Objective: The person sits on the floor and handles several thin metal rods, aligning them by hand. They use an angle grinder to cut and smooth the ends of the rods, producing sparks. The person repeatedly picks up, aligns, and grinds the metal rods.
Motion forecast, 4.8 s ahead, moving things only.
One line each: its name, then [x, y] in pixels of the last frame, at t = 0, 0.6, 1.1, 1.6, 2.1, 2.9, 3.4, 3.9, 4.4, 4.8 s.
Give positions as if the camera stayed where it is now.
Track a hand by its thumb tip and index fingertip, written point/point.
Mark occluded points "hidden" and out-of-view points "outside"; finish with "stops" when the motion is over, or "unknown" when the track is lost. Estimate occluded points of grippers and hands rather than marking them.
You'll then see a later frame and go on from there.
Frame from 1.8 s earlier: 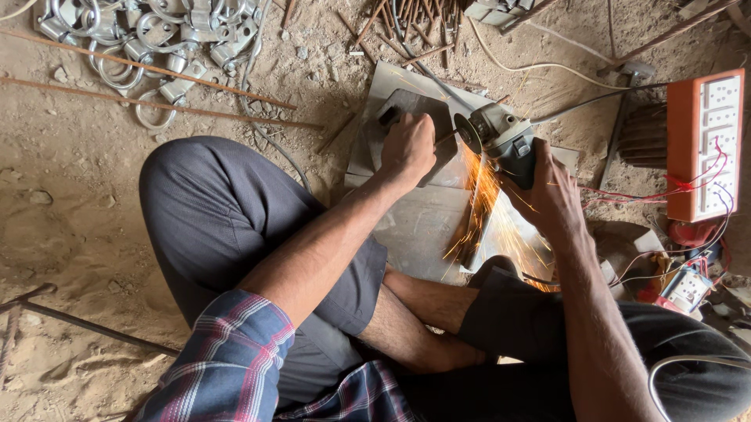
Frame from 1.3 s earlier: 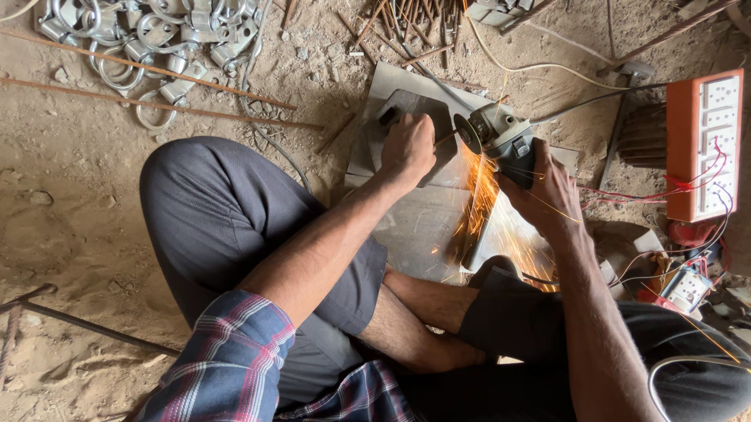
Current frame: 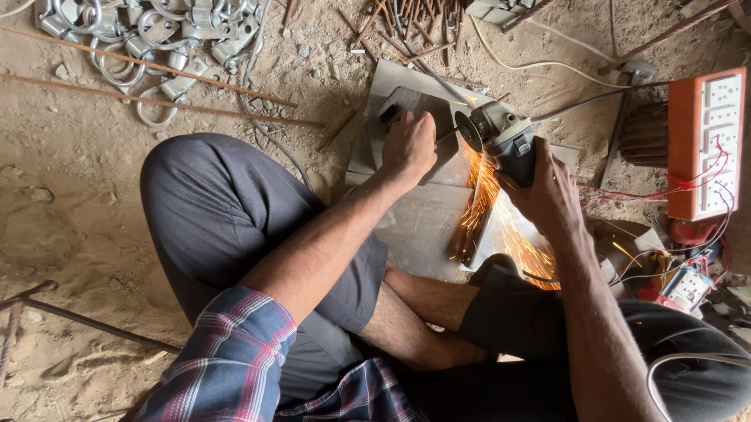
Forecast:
angle grinder: [510, 142] [510, 142] [511, 142] [584, 141] [617, 135] [592, 155] [571, 195] [546, 211] stops
short rusty metal rod: [445, 136] [444, 136] [444, 135] [448, 132] [448, 134] [446, 132] [439, 120] stops
right hand: [499, 175]/[532, 148] [497, 176]/[531, 150] [496, 176]/[530, 149] [555, 160]/[596, 143] [624, 137]/[603, 160] [560, 177]/[609, 161] [549, 204]/[564, 196] [534, 222]/[551, 218] [529, 227]/[567, 215] [533, 241]/[558, 224]

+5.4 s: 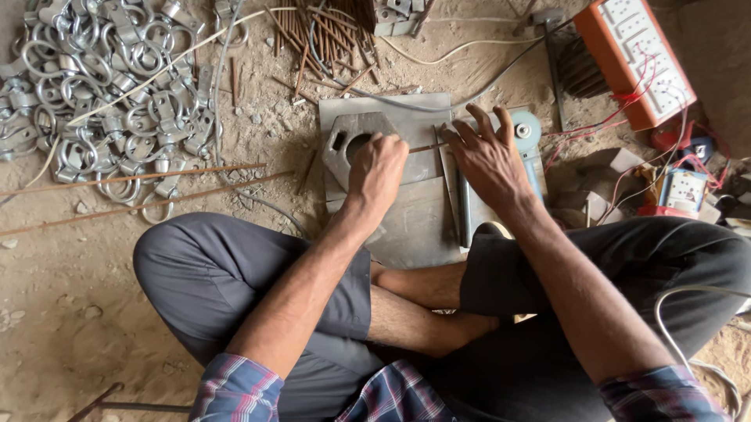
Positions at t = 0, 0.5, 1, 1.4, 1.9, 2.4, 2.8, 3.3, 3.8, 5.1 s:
short rusty metal rod: [413, 150] [423, 149] [422, 147] [423, 150] [405, 155] [411, 135] [410, 138] [373, 147] [376, 143] [382, 142]
short rusty metal rod: hidden hidden hidden hidden [438, 138] [441, 113] [442, 109] [405, 125] [405, 125] [387, 142]
left hand: [394, 155]/[395, 152] [405, 153]/[407, 150] [398, 154]/[400, 146] [405, 157]/[406, 160] [411, 150]/[406, 136] [413, 134]/[405, 109] [411, 137]/[401, 115] [373, 144]/[359, 132] [374, 147]/[357, 134] [339, 114]/[337, 116]
right hand: [455, 149]/[444, 125] [453, 147]/[449, 144] [455, 148]/[451, 148] [454, 161]/[453, 160] [440, 142]/[452, 132] [429, 171]/[465, 109] [421, 159]/[473, 86] [444, 144]/[428, 113] [417, 134]/[417, 130] [422, 145]/[417, 134]

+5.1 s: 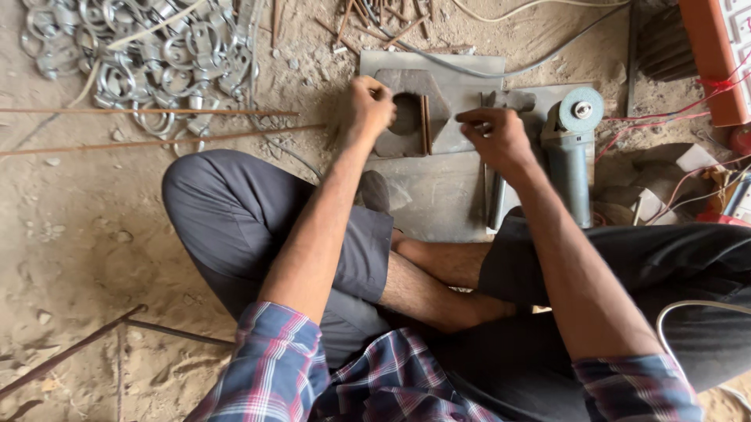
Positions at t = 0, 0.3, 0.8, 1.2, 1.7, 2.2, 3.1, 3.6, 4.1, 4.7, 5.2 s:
short rusty metal rod: [424, 124] [424, 124] [424, 124] [424, 124] [424, 124] [424, 124] [426, 120] [429, 121] [439, 127] [453, 135] [453, 135]
short rusty metal rod: [428, 124] [428, 124] [428, 124] [428, 124] [428, 124] [428, 124] [430, 120] [433, 121] hidden hidden [460, 130]
short rusty metal rod: hidden hidden hidden hidden [421, 130] [421, 122] [426, 120] [428, 121] [418, 130] [409, 137] [384, 121]
left hand: [384, 91]/[382, 93] [326, 92]/[327, 95] [325, 107]/[332, 124] [336, 97]/[334, 100] [420, 132]/[413, 122] [416, 127]/[414, 118] [418, 123]/[418, 116] [425, 120]/[421, 118] [440, 154]/[435, 153] [404, 132]/[397, 133] [403, 99]/[400, 100]
right hand: [464, 130]/[461, 118] [489, 129]/[486, 116] [487, 131]/[499, 107] [482, 131]/[490, 110] [468, 127]/[472, 110] [448, 121]/[447, 113] [444, 125]/[441, 115] [445, 130]/[441, 118] [462, 171]/[469, 158] [453, 161]/[460, 152] [470, 134]/[477, 134]

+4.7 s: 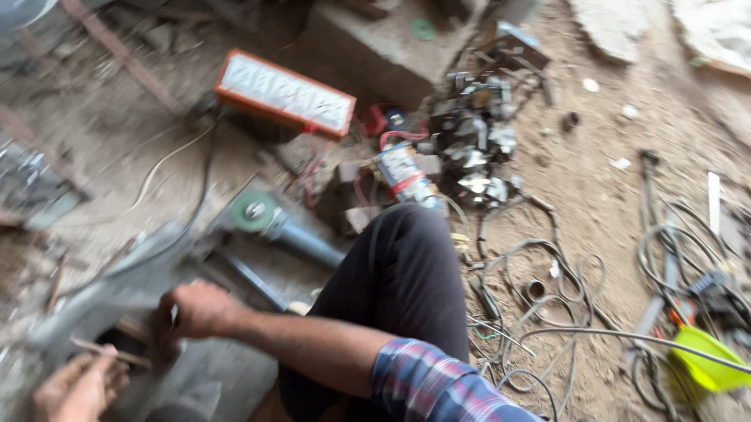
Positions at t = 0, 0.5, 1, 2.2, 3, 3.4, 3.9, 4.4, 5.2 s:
short rusty metal rod: [133, 332] [133, 332] [133, 318] [137, 303] [115, 311] [115, 303] stops
short rusty metal rod: hidden [127, 320] [135, 315] [134, 294] [129, 273] [121, 300] stops
short rusty metal rod: [111, 353] [28, 402] outside stops
left hand: [110, 347]/[108, 351] [32, 360]/[28, 365] [142, 315]/[132, 321] [145, 303]/[136, 305] [126, 312]/[118, 307] [121, 306]/[120, 296] stops
right hand: [171, 329]/[172, 314] [139, 316]/[150, 305] [145, 318]/[153, 295] [150, 298]/[146, 291] [147, 281]/[142, 274] [132, 307]/[134, 298] stops

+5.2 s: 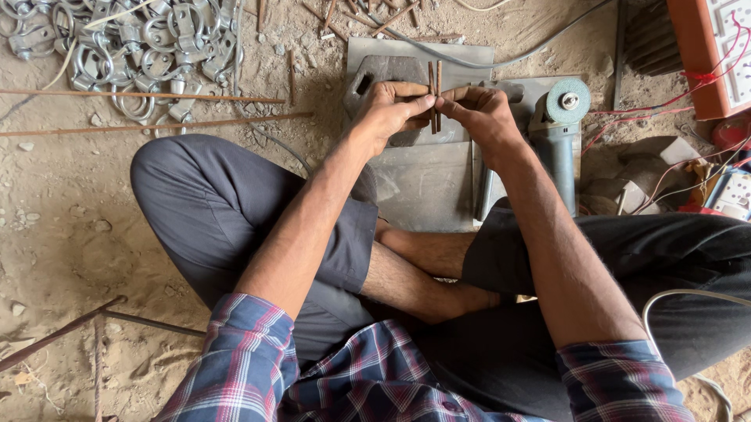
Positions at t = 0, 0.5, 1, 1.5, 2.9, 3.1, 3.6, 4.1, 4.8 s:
short rusty metal rod: [432, 97] [432, 96] [432, 94] [430, 94] [416, 95] [413, 100] [400, 111] [390, 120] hidden
short rusty metal rod: [439, 97] [436, 96] [436, 94] [436, 94] [421, 95] [418, 99] [421, 114] [423, 130] hidden
left hand: [430, 101]/[432, 93] [430, 99]/[433, 92] [430, 97]/[434, 91] [431, 97]/[435, 92] [418, 96]/[417, 90] [419, 99]/[408, 85] [421, 135]/[412, 110] [389, 136]/[385, 123] [417, 142]/[414, 133]
right hand: [440, 107]/[441, 106] [439, 106]/[441, 102] [439, 103]/[441, 99] [439, 103]/[441, 99] [454, 103]/[449, 98] [457, 107]/[451, 102] [437, 138]/[436, 132] [428, 133]/[425, 134] [452, 138]/[453, 128]

